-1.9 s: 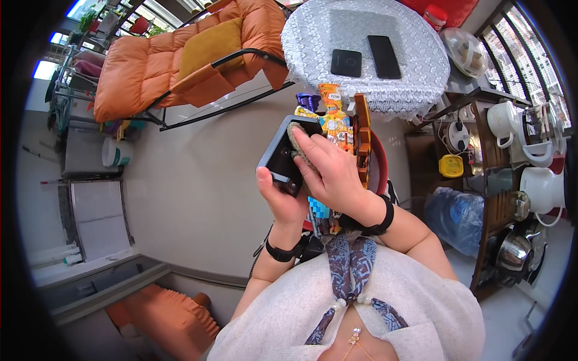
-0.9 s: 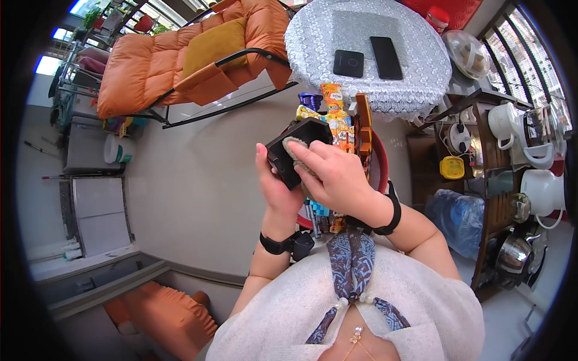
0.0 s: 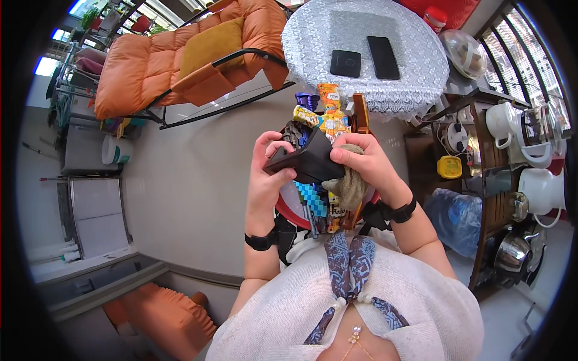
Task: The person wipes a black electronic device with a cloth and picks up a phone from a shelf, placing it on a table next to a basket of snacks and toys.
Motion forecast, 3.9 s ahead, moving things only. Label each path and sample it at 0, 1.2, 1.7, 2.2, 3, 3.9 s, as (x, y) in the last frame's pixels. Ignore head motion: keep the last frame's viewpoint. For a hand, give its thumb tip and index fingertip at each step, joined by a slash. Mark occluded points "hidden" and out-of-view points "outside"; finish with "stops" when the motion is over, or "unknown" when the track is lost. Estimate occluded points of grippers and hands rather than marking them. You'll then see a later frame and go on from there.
black plastic stand base: (308, 160) (311, 166) (289, 140) (330, 171) (310, 185) (317, 151)
olive-gray cloth: (350, 183) (333, 126) (323, 157) (353, 178) (393, 98) (383, 88)
left hand: (295, 168)/(285, 143) (269, 149)/(295, 146) (239, 128)/(273, 129) (298, 139)/(328, 140) (286, 167)/(313, 150) (296, 130)/(303, 127)
right hand: (330, 151)/(330, 154) (338, 111)/(330, 102) (301, 204)/(293, 194) (328, 204)/(318, 139) (370, 70)/(365, 67) (363, 58)/(368, 51)

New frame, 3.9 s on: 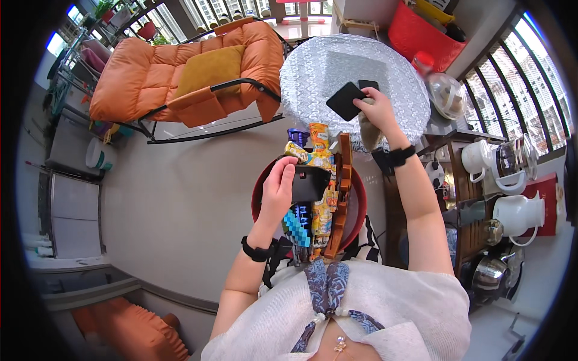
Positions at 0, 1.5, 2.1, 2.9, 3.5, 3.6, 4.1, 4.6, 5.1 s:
flat black square panel: (347, 100) hidden (318, 203) (274, 181) (354, 163) (361, 151) (341, 158) (329, 164) (330, 166)
olive-gray cloth: (369, 129) (314, 175) (306, 146) (333, 207) (381, 179) (388, 167) (375, 169) (360, 162) (356, 163)
left hand: (290, 163)/(295, 160) (268, 166)/(303, 143) (296, 172)/(315, 163) (252, 171)/(261, 159) (305, 179)/(285, 152) (300, 177)/(284, 152) (293, 171)/(292, 145) (302, 184)/(298, 153) (302, 188)/(299, 156)
right hand: (355, 101)/(360, 94) (283, 215)/(276, 181) (304, 148)/(301, 136) (329, 211)/(316, 197) (365, 175)/(371, 162) (371, 163)/(378, 150) (358, 167)/(364, 150) (350, 166)/(349, 149) (351, 169)/(343, 148)

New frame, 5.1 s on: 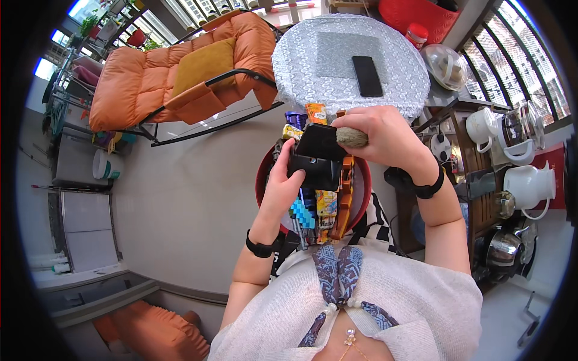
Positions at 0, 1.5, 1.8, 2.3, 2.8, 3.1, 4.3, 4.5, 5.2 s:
black plastic stand base: (315, 172) (305, 157) (308, 161) (328, 187) (301, 161) (300, 161) (306, 162) (312, 160) (401, 78)
flat black square panel: (322, 143) (402, 137) (347, 121) (323, 147) (337, 135) (328, 152) (308, 131) (319, 130) (407, 62)
olive-gray cloth: (352, 138) (384, 155) (375, 154) (361, 155) (379, 138) (367, 154) (367, 144) (351, 156) (420, 87)
left hand: (301, 170)/(296, 139) (314, 187)/(283, 168) (327, 191)/(292, 181) (296, 186)/(298, 140) (300, 167)/(291, 138) (296, 163)/(288, 137) (298, 156)/(296, 139) (306, 156)/(298, 139) (258, 182)/(257, 174)
right hand: (349, 145)/(337, 124) (398, 131)/(397, 118) (362, 128)/(360, 129) (339, 148)/(342, 142) (358, 141)/(361, 124) (352, 157)/(354, 137) (347, 151)/(351, 124) (331, 165)/(337, 146) (415, 76)/(420, 70)

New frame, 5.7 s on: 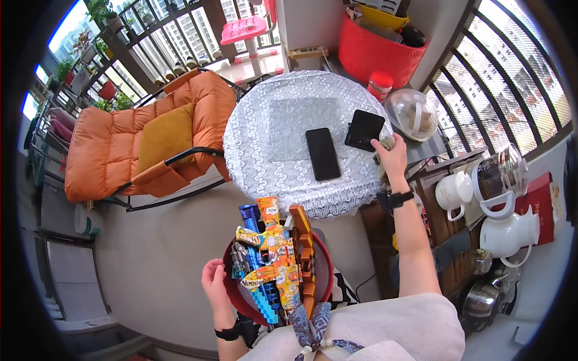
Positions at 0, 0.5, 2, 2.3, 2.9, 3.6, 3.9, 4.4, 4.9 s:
olive-gray cloth: (385, 147) (275, 266) (248, 293) (246, 293) (238, 291) stops
left hand: (219, 264)/(217, 258) (281, 293)/(253, 241) (252, 288)/(245, 277) (250, 287)/(243, 279) (236, 283)/(232, 276) (230, 282)/(228, 275) stops
right hand: (376, 139)/(394, 132) (283, 275)/(275, 248) (324, 153)/(349, 145) (321, 158)/(349, 149) (342, 171)/(338, 173) (356, 160)/(353, 153) (353, 162)/(350, 156) (349, 153)/(345, 143) (343, 148)/(341, 136)

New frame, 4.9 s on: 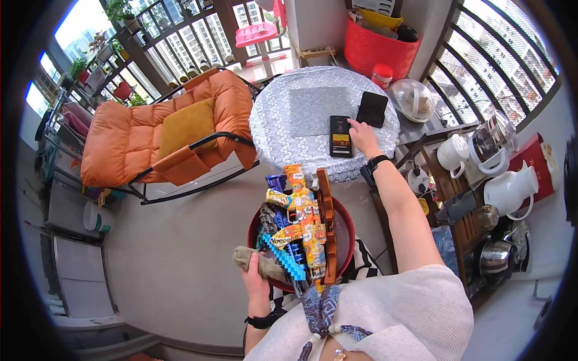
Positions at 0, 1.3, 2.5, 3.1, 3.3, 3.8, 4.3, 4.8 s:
right hand: (352, 127)/(350, 118) (356, 130)/(353, 119) (356, 140)/(352, 138) (355, 142)/(351, 145) (352, 146)/(350, 151) (350, 148)/(348, 153) (349, 147)/(347, 152) (356, 142)/(354, 136)

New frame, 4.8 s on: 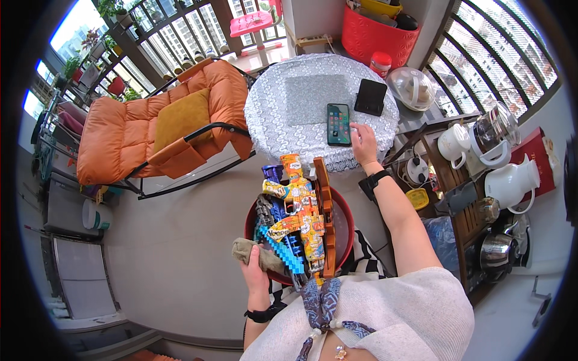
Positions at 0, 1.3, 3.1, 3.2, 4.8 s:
right hand: (354, 131)/(352, 124) (342, 141)/(337, 134) (346, 140)/(355, 116) (347, 140)/(355, 117) unknown

